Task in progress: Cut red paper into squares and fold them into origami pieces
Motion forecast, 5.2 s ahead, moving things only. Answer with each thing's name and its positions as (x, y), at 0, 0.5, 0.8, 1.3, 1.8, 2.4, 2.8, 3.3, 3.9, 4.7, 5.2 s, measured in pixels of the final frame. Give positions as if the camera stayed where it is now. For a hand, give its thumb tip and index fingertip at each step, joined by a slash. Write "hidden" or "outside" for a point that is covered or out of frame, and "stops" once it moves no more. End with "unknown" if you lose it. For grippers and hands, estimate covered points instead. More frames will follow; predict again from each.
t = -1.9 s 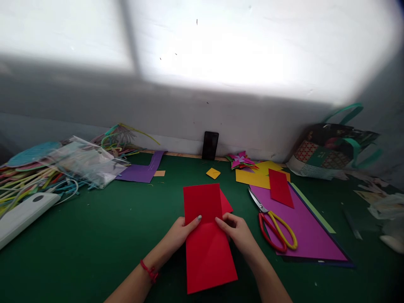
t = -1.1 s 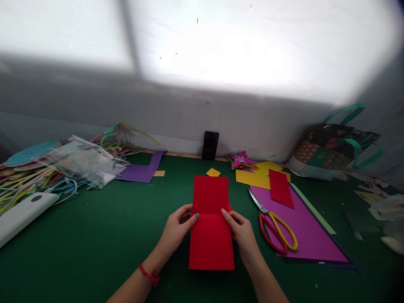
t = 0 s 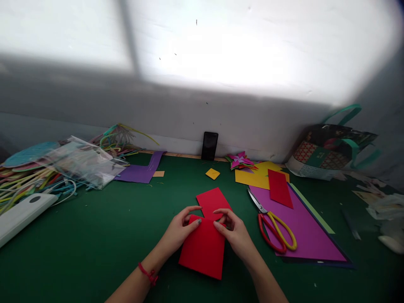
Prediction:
red paper sheet: (204, 247) (199, 256) (203, 240) (203, 221) (206, 207) (202, 207) (208, 211) (211, 207) (211, 204) (211, 206) (206, 194)
left hand: (201, 219)/(203, 211) (201, 219)/(200, 230) (194, 211)/(198, 216) (201, 217)/(205, 216) (199, 215)/(201, 220) (201, 219)/(201, 211) (201, 225)/(201, 209) (201, 220)/(201, 212) (196, 212)/(198, 217) (195, 214)/(198, 221) (196, 204)/(197, 209)
right hand: (216, 221)/(214, 215) (212, 227)/(211, 237) (219, 219)/(218, 229) (222, 212)/(219, 219) (224, 213)/(224, 205) (215, 225)/(216, 201) (205, 233)/(204, 215) (233, 210)/(220, 217) (239, 205)/(226, 208) (266, 224)/(272, 212) (254, 208)/(249, 201)

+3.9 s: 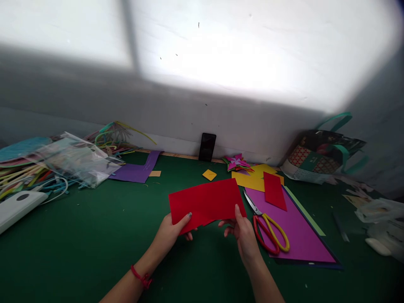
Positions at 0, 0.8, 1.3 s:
red paper sheet: (207, 205) (207, 207) (202, 195)
left hand: (192, 213)/(194, 218) (191, 215)/(193, 222) (193, 205)/(193, 210)
right hand: (235, 207)/(222, 209) (261, 226)/(266, 214) (249, 209)/(244, 203)

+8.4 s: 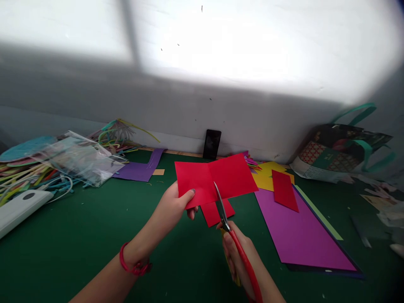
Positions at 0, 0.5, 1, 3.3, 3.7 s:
red paper sheet: (213, 180) (213, 180) (212, 180) (228, 194) (227, 194)
left hand: (196, 190)/(196, 194) (197, 190)/(197, 194) (197, 191)/(196, 195) (209, 203)/(208, 210) (209, 203)/(205, 210)

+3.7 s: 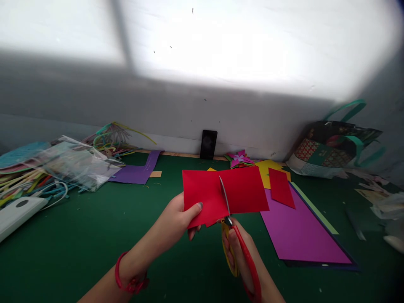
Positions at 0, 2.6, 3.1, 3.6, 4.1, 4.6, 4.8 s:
red paper sheet: (223, 194) (222, 195) (222, 195) (220, 199) (220, 200) (209, 202) (206, 199)
scissors with red and yellow handles: (234, 237) (233, 237) (235, 236) (236, 235) (236, 236) (236, 237) (236, 245)
left hand: (205, 203)/(202, 210) (205, 204)/(202, 214) (205, 203)/(201, 216) (209, 207)/(205, 218) (210, 208)/(206, 220) (209, 207)/(206, 219) (208, 203)/(205, 215)
right hand: (228, 225)/(219, 226) (224, 221)/(225, 236) unknown

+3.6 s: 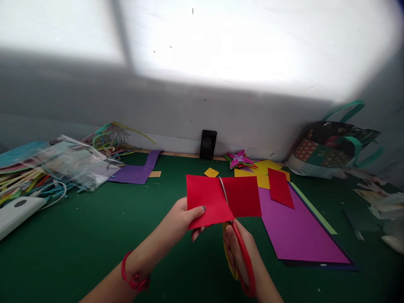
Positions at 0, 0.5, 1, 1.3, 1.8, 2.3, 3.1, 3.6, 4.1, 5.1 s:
red paper sheet: hidden hidden hidden hidden (184, 189) (181, 192) (180, 204) stops
red paper square: hidden hidden (225, 205) (225, 205) (225, 205) (225, 205) (216, 208) (215, 210) (189, 188) (178, 189)
folded red paper sheet: (211, 223) (211, 223) (211, 223) (211, 223) (211, 223) (211, 223) (211, 223) (211, 223) (211, 223) (216, 212)
scissors with red and yellow handles: (235, 235) (236, 236) (235, 237) (235, 245) (250, 215) (246, 210) (236, 210) stops
left hand: (208, 207)/(204, 218) (209, 208)/(206, 220) (209, 207)/(206, 219) (208, 203)/(205, 215) (184, 191)/(180, 183) (176, 193)/(167, 179) (209, 219)/(209, 203) (206, 216)/(209, 200) (182, 192)/(180, 182) (205, 207)/(205, 196)
right hand: (225, 222)/(223, 231) (226, 219)/(224, 231) (224, 221)/(223, 234) (220, 221)/(219, 232) (245, 210)/(250, 208) (242, 208)/(250, 203) (235, 211)/(241, 201) (235, 213)/(240, 202) stops

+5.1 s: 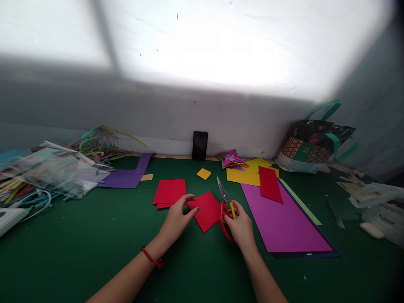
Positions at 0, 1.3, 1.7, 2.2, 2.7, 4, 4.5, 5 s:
folded red paper sheet: (206, 211) (214, 205) (226, 219) (211, 209) (207, 227) (205, 236) (215, 233) (213, 231)
scissors with red and yellow handles: (227, 209) hidden (236, 203) (232, 212) (229, 211) hidden (242, 208) (241, 209)
left hand: (197, 208)/(197, 196) (199, 215)/(205, 210) (206, 225)/(208, 225) (197, 204)/(194, 211) (191, 194)/(191, 198) (206, 209)/(207, 208) (209, 215)/(211, 220) (201, 204)/(194, 223)

